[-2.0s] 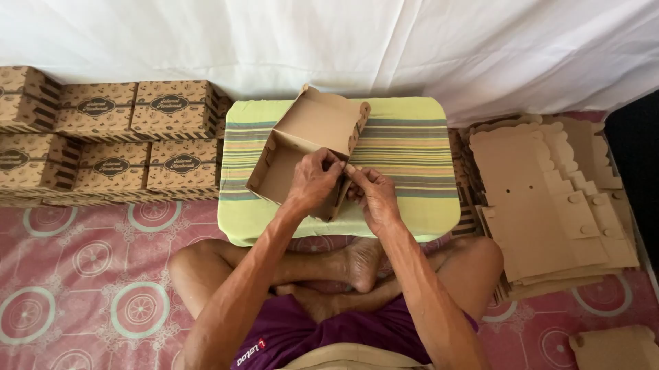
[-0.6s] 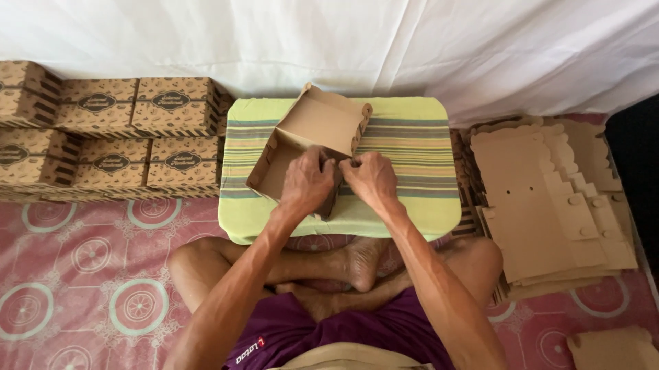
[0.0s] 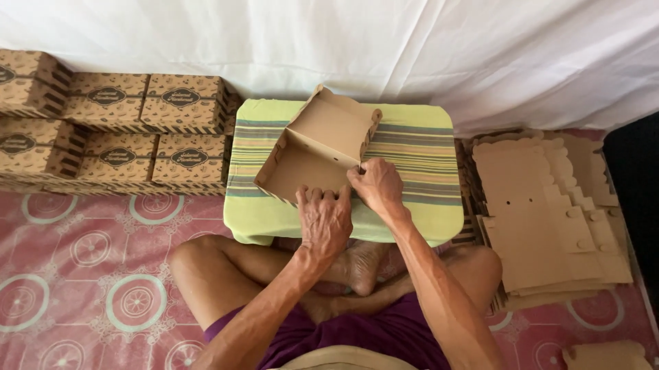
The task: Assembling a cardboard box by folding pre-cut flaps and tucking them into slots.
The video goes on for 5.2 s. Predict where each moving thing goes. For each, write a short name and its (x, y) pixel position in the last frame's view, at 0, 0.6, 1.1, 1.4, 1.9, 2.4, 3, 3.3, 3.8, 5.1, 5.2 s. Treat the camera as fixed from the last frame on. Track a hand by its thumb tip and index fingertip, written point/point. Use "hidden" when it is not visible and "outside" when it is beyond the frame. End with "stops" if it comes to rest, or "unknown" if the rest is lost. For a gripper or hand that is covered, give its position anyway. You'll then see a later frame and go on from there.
left hand: (338, 202)/(338, 201) (339, 197)/(341, 200) (337, 198)/(341, 196) (334, 200)/(340, 198) (334, 206)/(341, 199) (335, 205)/(339, 199) (335, 202)/(338, 199) (334, 202)/(336, 203) (337, 204)/(339, 205) (340, 203)/(342, 207) (350, 190)/(330, 188)

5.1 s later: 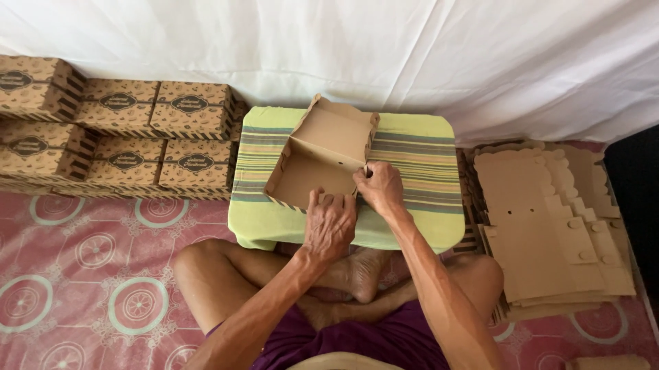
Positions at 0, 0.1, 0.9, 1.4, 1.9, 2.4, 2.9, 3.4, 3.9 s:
brown printed cardboard box with hinged lid: (322, 156) (323, 156) (328, 160) (328, 161) (329, 161) (330, 161) (330, 164) (332, 162) (332, 169)
left hand: (343, 208)/(345, 212) (353, 195)/(333, 193) (286, 158)/(288, 163) (289, 160)/(287, 167) (303, 187)/(282, 198) (292, 194)/(283, 207) (303, 169)/(284, 174) (295, 170)/(285, 174) (301, 172)/(283, 182)
right hand: (358, 173)/(365, 187) (359, 175)/(368, 188) (359, 185)/(379, 211) (367, 194)/(377, 206) (367, 193)/(383, 207) (369, 197)/(384, 212) (356, 168)/(376, 175) (361, 171)/(376, 170) (351, 159)/(377, 158)

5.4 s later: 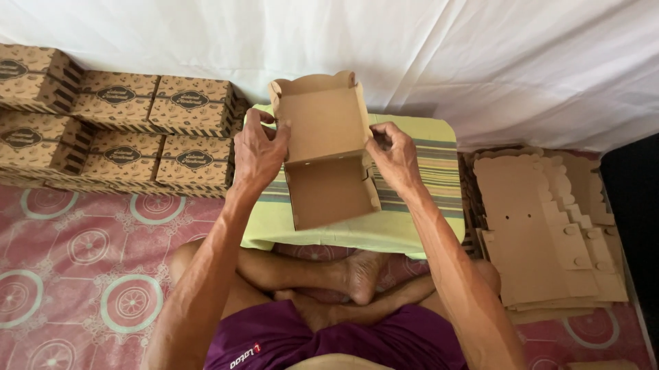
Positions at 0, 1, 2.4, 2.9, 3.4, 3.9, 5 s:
brown printed cardboard box with hinged lid: (325, 152) (326, 157) (329, 177) (334, 180) (343, 161) (346, 157) (343, 152)
left hand: (287, 124)/(274, 124) (261, 130)/(269, 103) (284, 161)/(277, 142) (288, 161)/(282, 159) (302, 169)/(297, 159) (305, 171)/(302, 160) (296, 173)/(297, 173)
right hand: (366, 142)/(366, 132) (378, 121)/(373, 88) (383, 147)/(371, 124) (385, 147)/(381, 133) (372, 114)/(367, 101) (309, 186)/(321, 167) (318, 173)/(318, 176)

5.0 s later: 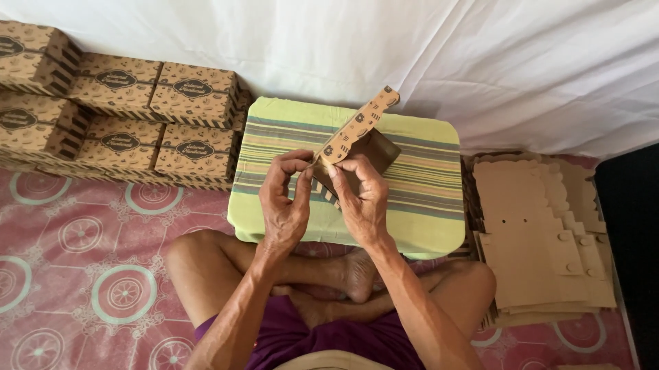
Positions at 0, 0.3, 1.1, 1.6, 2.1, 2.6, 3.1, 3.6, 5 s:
left hand: (307, 168)/(309, 168) (313, 169)/(315, 171) (322, 170)/(322, 172) (324, 172)/(323, 172) (323, 173)/(322, 173) (328, 175)/(325, 175) (328, 177)/(326, 176) (327, 179)/(324, 177) (321, 175)/(321, 167)
right hand: (330, 169)/(329, 172) (330, 169)/(327, 176) (331, 177)/(333, 180) (334, 178)/(338, 174) (335, 181)/(336, 181) (337, 184)/(338, 180) stops

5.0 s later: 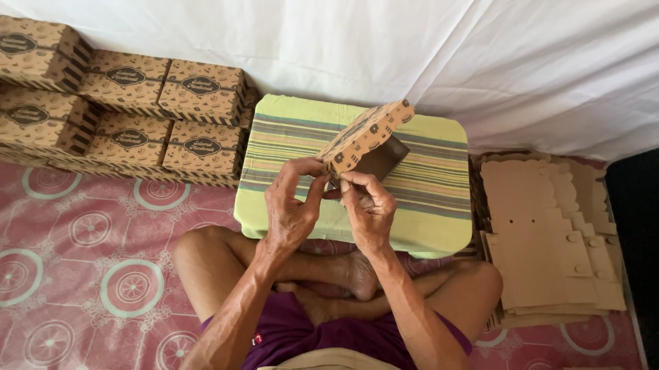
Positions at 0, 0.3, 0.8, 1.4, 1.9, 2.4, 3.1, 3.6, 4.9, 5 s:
left hand: (325, 173)/(325, 165) (327, 174)/(323, 174) (326, 175)/(322, 175) (324, 175)/(324, 173) (326, 176)/(324, 169) (330, 176)/(326, 172) (335, 185)/(334, 178) (334, 185)/(337, 183) (333, 184)/(328, 163) (332, 183)/(331, 162)

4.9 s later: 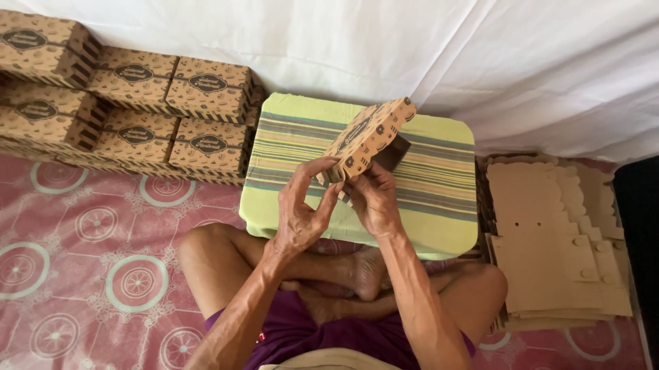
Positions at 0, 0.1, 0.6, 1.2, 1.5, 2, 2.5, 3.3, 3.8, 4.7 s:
left hand: (340, 182)/(335, 160) (339, 180)/(338, 159) (339, 181)/(343, 159) (338, 176)/(335, 158) (323, 172)/(330, 159) (319, 175)/(325, 160) (322, 178)/(325, 161) (337, 187)/(330, 157) stops
right hand: (353, 174)/(355, 170) (353, 174)/(354, 169) (354, 168)/(352, 164) (336, 179)/(339, 182) (344, 174)/(346, 182) (351, 170)/(359, 173) (345, 172)/(356, 176) (345, 172)/(352, 187) (341, 171)/(350, 185) (353, 185)/(364, 178)

